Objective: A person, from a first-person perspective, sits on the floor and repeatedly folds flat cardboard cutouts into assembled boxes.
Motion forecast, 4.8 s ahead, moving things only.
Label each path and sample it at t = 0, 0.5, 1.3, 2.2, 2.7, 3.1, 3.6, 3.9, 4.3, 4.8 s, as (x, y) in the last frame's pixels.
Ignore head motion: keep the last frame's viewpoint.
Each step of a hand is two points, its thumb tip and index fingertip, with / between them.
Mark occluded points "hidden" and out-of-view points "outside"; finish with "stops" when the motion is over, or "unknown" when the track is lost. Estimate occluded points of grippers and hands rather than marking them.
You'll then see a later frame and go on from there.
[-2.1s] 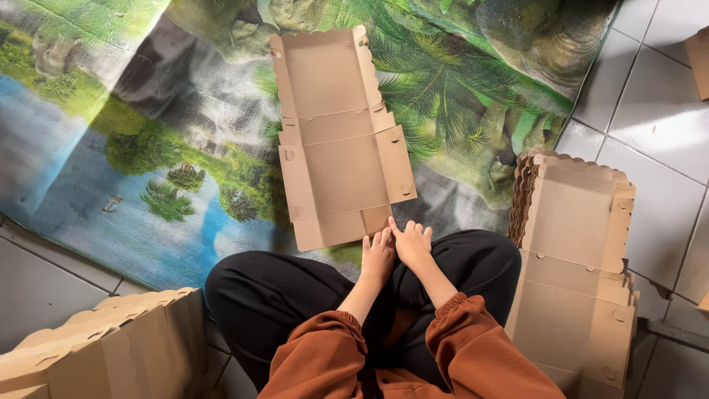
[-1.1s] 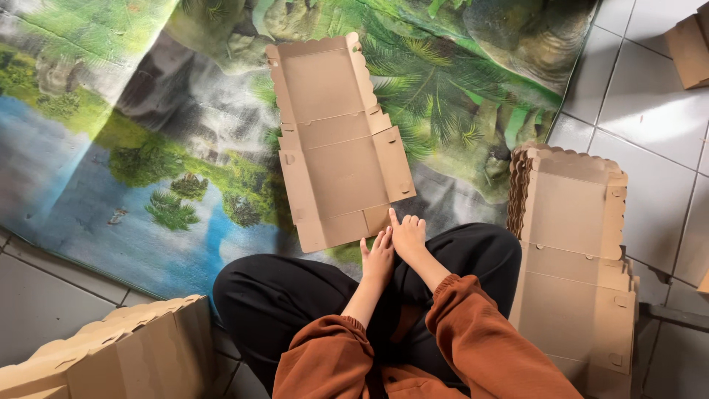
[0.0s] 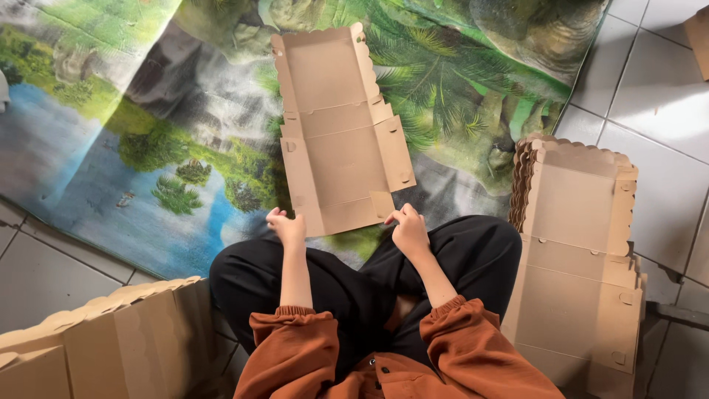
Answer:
brown cardboard box cutout: (338, 132) (340, 129) (335, 129) (337, 131) (338, 129) (340, 129) (338, 130) (344, 132) (348, 143) (347, 145)
left hand: (301, 222)/(279, 211) (344, 252)/(342, 227) (346, 249)/(342, 232) (343, 250)/(342, 232) (346, 241)/(342, 223) (368, 232)/(368, 215) (328, 214)/(330, 212) (342, 213)/(334, 219) (350, 219)/(338, 219) (351, 211)/(351, 205)
right hand: (404, 228)/(390, 227) (394, 227)/(386, 234) (337, 231)/(322, 223) (339, 229)/(327, 215) (382, 232)/(372, 196) (384, 222)/(374, 198) (393, 223)/(381, 197) (409, 204)/(398, 200) (406, 203)/(408, 180) (392, 236)/(367, 210)

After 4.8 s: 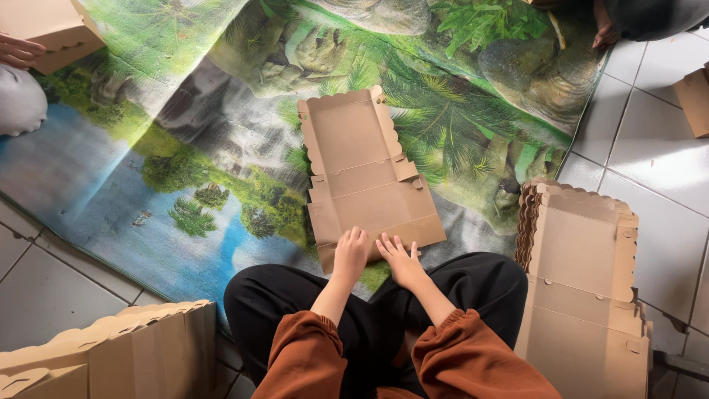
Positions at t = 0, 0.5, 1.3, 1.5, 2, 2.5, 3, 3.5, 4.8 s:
left hand: (363, 243)/(363, 237) (373, 265)/(375, 247) (369, 276)/(364, 257) (370, 276)/(359, 262) (355, 284)/(355, 259) (356, 285)/(357, 259) (348, 281)/(356, 257) (352, 272)/(357, 257) (386, 278)/(381, 267)
right hand: (402, 270)/(378, 243) (397, 268)/(379, 247) (423, 257)/(413, 232) (422, 258)/(412, 233) (420, 258)/(415, 236) (378, 275)/(366, 255) (392, 269)/(378, 250) (407, 259)/(404, 237) (403, 250)/(423, 232)

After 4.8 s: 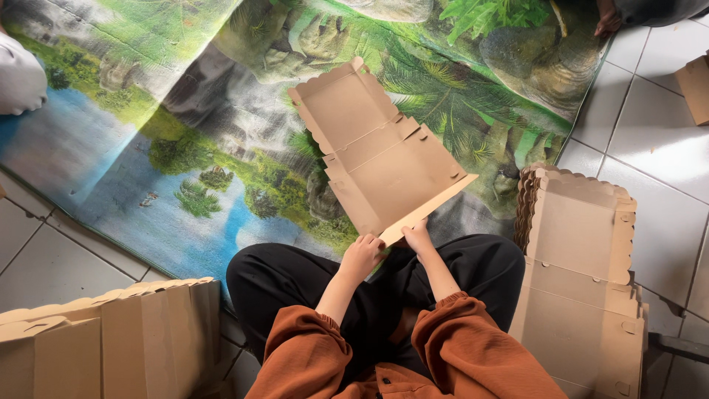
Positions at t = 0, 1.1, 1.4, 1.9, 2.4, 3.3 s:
brown cardboard box cutout: (374, 157) (340, 174) (327, 194) (336, 188) (345, 196) (346, 201)
left hand: (386, 256)/(382, 245) (347, 225)/(351, 236) (367, 235)/(371, 240) (387, 231)/(385, 231) (370, 250)/(380, 225) (390, 257)/(380, 228)
right hand: (403, 229)/(423, 213) (421, 227)/(427, 194) (426, 216)/(427, 193) (398, 239)/(380, 225) (399, 243)/(387, 212) (409, 244)/(399, 229)

